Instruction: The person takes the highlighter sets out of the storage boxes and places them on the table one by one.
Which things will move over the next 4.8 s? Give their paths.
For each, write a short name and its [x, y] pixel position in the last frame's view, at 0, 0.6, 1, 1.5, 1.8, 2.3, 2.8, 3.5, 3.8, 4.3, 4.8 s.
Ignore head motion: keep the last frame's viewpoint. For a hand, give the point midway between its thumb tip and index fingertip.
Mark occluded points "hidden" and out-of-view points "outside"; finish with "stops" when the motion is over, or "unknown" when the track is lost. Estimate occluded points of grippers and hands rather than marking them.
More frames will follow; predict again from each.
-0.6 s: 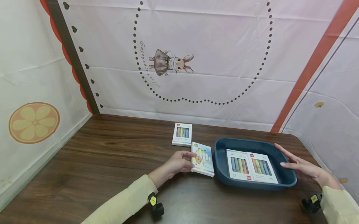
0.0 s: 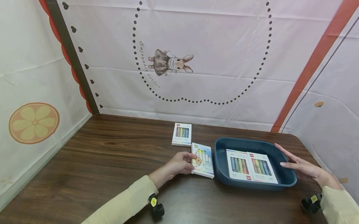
left hand: [194, 164] [194, 166] [192, 164] [194, 160] [198, 158] [206, 155] [214, 153] [224, 152] [230, 151] [234, 151] [235, 150]

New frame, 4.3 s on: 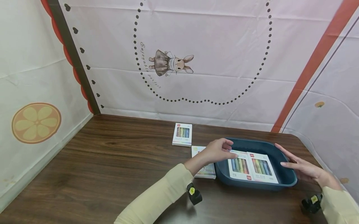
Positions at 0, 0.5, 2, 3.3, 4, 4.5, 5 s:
white highlighter box with red logo: [240, 166] [240, 166] [240, 166] [241, 165] [243, 163] [245, 161] [245, 160]
left hand: [234, 151] [235, 150] [236, 160] [239, 165] [244, 158] stops

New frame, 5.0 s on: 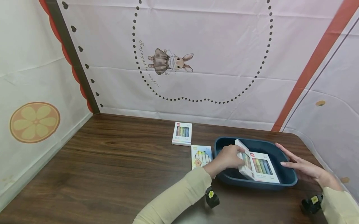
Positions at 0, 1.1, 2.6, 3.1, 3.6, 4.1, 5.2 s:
white highlighter box with red logo: [245, 160] [248, 158] [227, 153] [217, 152] [208, 151] [200, 150] [180, 150]
left hand: [244, 158] [242, 155] [219, 152] [209, 151] [199, 150] [191, 150] [170, 149]

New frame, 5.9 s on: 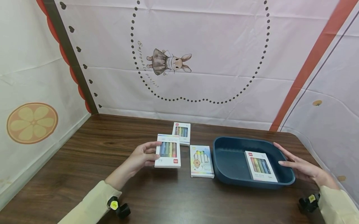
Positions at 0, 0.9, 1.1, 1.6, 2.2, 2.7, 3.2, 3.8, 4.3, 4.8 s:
white highlighter box with red logo: [168, 151] [157, 154] [156, 155] [155, 156] stops
left hand: [158, 150] [147, 152] [146, 153] [146, 154] [147, 155] [149, 154] [147, 155] [148, 151] [157, 149] [164, 148]

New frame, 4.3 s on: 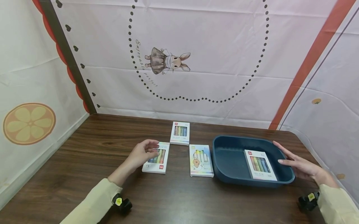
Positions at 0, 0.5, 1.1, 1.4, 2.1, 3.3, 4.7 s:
left hand: [156, 148] [164, 148] [175, 148] [181, 148] [196, 147] [215, 148] [236, 152]

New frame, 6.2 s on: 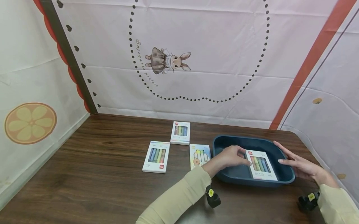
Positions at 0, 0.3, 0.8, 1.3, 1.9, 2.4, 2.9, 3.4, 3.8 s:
white highlighter box with red logo: [260, 165] [260, 165] [260, 165] [260, 165] [262, 165] [265, 163] [262, 162] [259, 161] [256, 158]
left hand: [247, 159] [248, 160] [250, 163] [255, 169] [261, 169] [263, 160] [264, 165] [257, 163] [252, 157]

